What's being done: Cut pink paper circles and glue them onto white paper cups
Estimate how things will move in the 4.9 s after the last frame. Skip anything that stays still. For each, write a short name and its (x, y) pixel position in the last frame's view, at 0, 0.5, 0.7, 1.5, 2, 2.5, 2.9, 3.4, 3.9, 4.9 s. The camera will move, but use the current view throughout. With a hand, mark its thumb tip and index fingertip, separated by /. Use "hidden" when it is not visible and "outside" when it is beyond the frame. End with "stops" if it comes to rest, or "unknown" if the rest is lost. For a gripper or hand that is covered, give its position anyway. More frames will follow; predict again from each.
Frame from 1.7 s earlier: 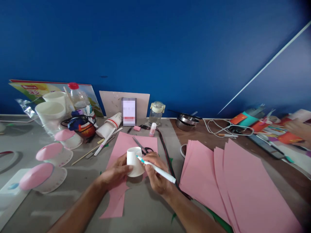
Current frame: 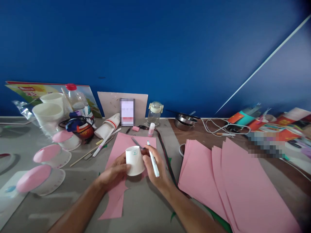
white marker with teal tip: (153, 161) (152, 160) (150, 165) (153, 169) (153, 169) (153, 169) (155, 169) (155, 166) (156, 164) (154, 168)
right hand: (145, 156)/(144, 146) (142, 159)/(145, 146) (144, 161)/(144, 147) (145, 166)/(141, 157) (145, 165)/(141, 158) (146, 166)/(141, 161) (146, 164)/(142, 159) (148, 161)/(143, 157) (149, 159)/(145, 155) (147, 163)/(142, 160)

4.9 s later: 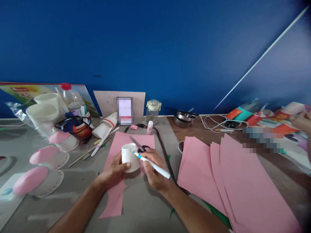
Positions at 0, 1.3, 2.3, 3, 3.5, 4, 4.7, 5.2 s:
white marker with teal tip: (153, 166) (159, 156) (146, 170) (150, 170) (150, 169) (150, 170) (151, 167) (153, 164)
right hand: (145, 161)/(140, 158) (155, 151)/(150, 141) (139, 167)/(135, 155) (142, 167)/(137, 157) (142, 166)/(137, 158) (142, 167)/(137, 160) (143, 164)/(138, 157) (145, 160)/(141, 155)

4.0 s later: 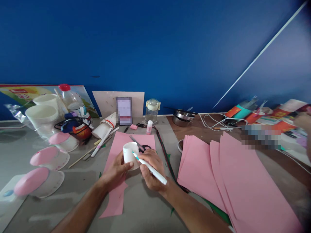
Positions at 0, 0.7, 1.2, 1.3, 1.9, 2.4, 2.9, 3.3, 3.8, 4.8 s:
white marker with teal tip: (150, 169) (151, 166) (152, 163) (153, 163) (154, 164) (150, 169) (149, 169) (152, 165) (156, 162) (152, 164)
right hand: (142, 166)/(137, 160) (143, 163)/(138, 156) (145, 160)/(140, 154) (145, 159)/(141, 153) (146, 160)/(141, 155) (141, 167)/(136, 159) (141, 167)/(135, 160) (145, 161)/(139, 157) (149, 158)/(142, 155) (145, 161)/(140, 156)

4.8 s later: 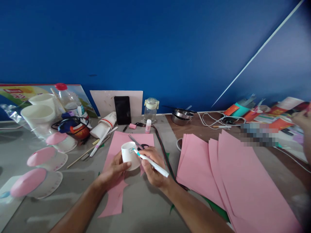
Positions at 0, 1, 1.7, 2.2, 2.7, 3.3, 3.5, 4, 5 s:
white paper cup: (130, 156) (125, 154) (111, 146) (110, 145) (112, 145) (114, 145) (113, 145) (114, 145) (121, 149)
white marker with teal tip: (151, 163) (146, 143) (124, 111) (125, 110) (125, 111) (123, 123) (127, 111) (125, 118) (137, 155)
left hand: (132, 162)/(136, 150) (125, 159)/(131, 148) (113, 146)/(114, 142) (110, 145)/(111, 141) (113, 145)/(114, 142) (114, 145)/(115, 142) (115, 145)/(115, 143) (115, 145)/(116, 142) (127, 156)/(128, 147)
right hand: (144, 160)/(139, 155) (139, 140)/(139, 129) (117, 114)/(129, 104) (116, 113)/(128, 104) (116, 113)/(128, 103) (122, 123)/(118, 117) (124, 113)/(124, 105) (124, 118)/(120, 112) (132, 155)/(130, 145)

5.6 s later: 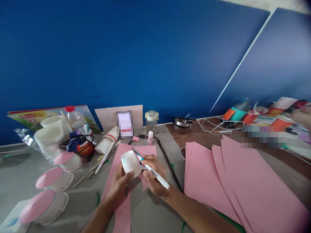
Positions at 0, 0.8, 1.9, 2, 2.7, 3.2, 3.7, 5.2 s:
white marker with teal tip: (154, 173) (145, 188) (147, 185) (150, 183) (146, 180) stops
left hand: (134, 169)/(135, 159) (135, 170)/(135, 162) (137, 169)/(134, 159) (133, 166)/(132, 158) (125, 161)/(132, 156) stops
right hand: (147, 172)/(141, 163) (135, 190)/(129, 176) (139, 185)/(135, 171) (142, 185)/(136, 168) (139, 183)/(134, 166) (141, 177)/(137, 168) (140, 176)/(136, 171) (140, 176)/(135, 171)

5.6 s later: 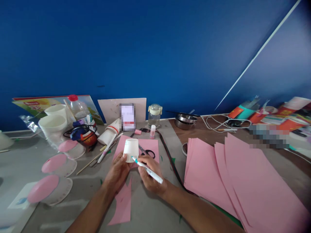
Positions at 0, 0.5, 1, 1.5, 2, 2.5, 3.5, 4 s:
white marker with teal tip: (148, 170) (151, 167) (151, 166) (154, 164) (153, 160) (154, 153) (155, 152) (151, 167)
small marker cap: hidden hidden hidden hidden hidden hidden (147, 149) (140, 165)
left hand: (128, 154)/(131, 151) (126, 152)/(131, 151) (123, 151)/(128, 149) (122, 151)/(126, 145) (125, 152)/(134, 147) (122, 151)/(126, 143) (126, 156)/(120, 147) (140, 167)/(139, 162)
right hand: (141, 167)/(136, 163) (143, 163)/(139, 159) (144, 161)/(141, 158) (148, 159)/(143, 158) (146, 157)/(144, 146) (148, 153)/(151, 140) (150, 150)/(149, 142) (143, 164)/(140, 159)

